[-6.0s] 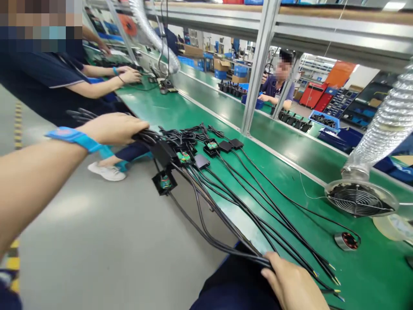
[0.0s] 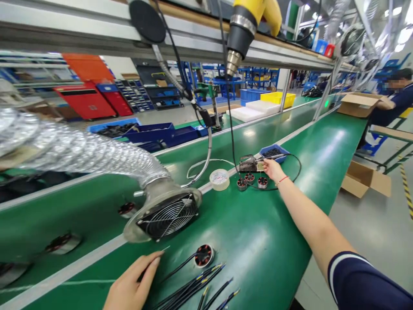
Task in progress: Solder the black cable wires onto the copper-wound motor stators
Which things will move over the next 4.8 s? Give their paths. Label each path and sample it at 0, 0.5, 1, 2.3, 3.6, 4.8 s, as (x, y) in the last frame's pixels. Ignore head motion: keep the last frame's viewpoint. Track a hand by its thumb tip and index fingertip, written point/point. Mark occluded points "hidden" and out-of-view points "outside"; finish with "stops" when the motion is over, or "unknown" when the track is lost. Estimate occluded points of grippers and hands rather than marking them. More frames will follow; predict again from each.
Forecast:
soldering iron: (266, 161) (305, 185) (232, 218) (277, 183) (236, 240) (234, 238)
copper-wound stator with black cable: (204, 256) (204, 256) (204, 255) (139, 251) stops
copper-wound stator: (262, 183) (262, 183) (262, 183) (262, 183) (210, 250) (208, 253)
right hand: (263, 156)/(261, 157) (289, 181)/(290, 168) (231, 226)/(222, 224) (273, 190)/(270, 182) (226, 247)/(224, 234) (217, 241)/(217, 230)

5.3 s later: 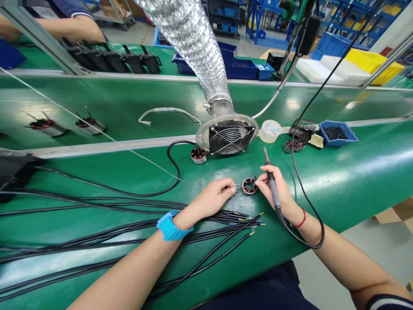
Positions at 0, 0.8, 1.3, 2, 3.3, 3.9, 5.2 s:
soldering iron: (272, 184) (265, 183) (260, 194) (278, 187) (288, 184) (281, 185) (262, 195)
black cable with colored wire ends: hidden hidden hidden hidden (147, 212) (161, 199) (170, 208)
left hand: (238, 189)/(232, 195) (237, 191)/(230, 197) (243, 192)/(238, 197) (229, 216)/(229, 215) (146, 214)/(156, 210) (231, 210)/(234, 209) (233, 193)/(229, 206)
right hand: (257, 182)/(260, 169) (251, 180)/(253, 167) (246, 202)/(251, 183) (261, 188)/(270, 171) (272, 181)/(279, 169) (267, 184)/(271, 170) (238, 201)/(248, 177)

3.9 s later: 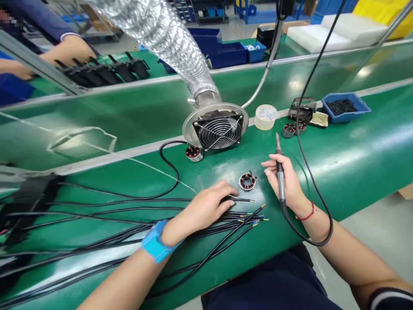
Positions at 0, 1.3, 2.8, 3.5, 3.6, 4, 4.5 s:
soldering iron: (280, 172) (257, 186) (283, 199) (281, 216) stops
black cable with colored wire ends: (161, 200) (164, 208) (170, 208) (175, 207) stops
left hand: (232, 203)/(236, 201) (229, 186)/(226, 200) (236, 187)/(234, 193) (231, 186)/(233, 192) stops
right hand: (266, 173)/(268, 158) (234, 194)/(241, 168) (267, 196)/(265, 183) (260, 211)/(257, 203) stops

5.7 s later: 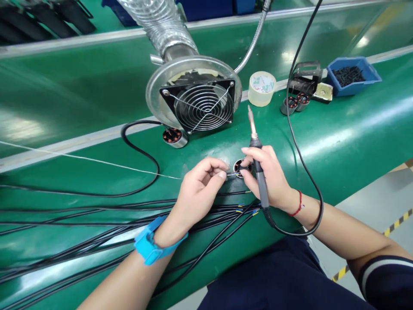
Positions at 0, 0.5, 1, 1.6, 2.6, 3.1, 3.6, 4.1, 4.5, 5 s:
soldering iron: (259, 168) (256, 171) (249, 183) (261, 172) (294, 172) (306, 202) (302, 201) (299, 200) (272, 164) (262, 165)
copper-wound stator: (240, 168) (239, 168) (233, 174) (240, 169) (244, 168) stops
black cable with colored wire ends: (152, 208) (148, 209) (146, 214) (149, 211) (154, 194) (169, 192) (171, 191) (170, 191) (168, 193) (164, 193)
left hand: (225, 171)/(228, 173) (225, 176)/(226, 180) (226, 174)/(225, 181) (233, 174)/(229, 182) (241, 167)/(238, 175) (239, 168)/(238, 176) (239, 167)/(239, 175) (239, 166)/(238, 174) (240, 166)/(239, 174) (238, 165)/(238, 170)
right hand: (243, 169)/(236, 153) (242, 174)/(234, 157) (235, 180)/(225, 167) (242, 172)/(240, 152) (270, 162)/(266, 145) (280, 196)/(276, 191) (276, 197)/(273, 190) (274, 194)/(272, 185) (258, 162)/(247, 142) (252, 167)/(239, 150)

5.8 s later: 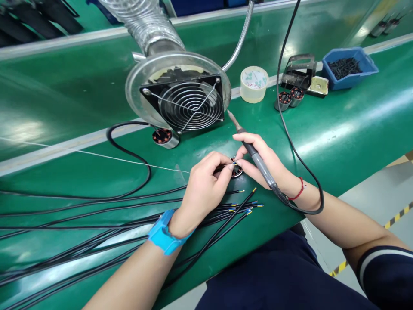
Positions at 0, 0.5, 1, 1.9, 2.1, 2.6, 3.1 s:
soldering iron: (256, 158) (287, 170) (292, 172) (290, 173) (290, 171) (262, 169) (257, 169)
right hand: (240, 160)/(232, 138) (260, 167)/(258, 158) (263, 170)/(260, 167) (261, 171)/(258, 168) (262, 169)/(260, 165) (244, 164)/(238, 146) (243, 170)/(238, 150)

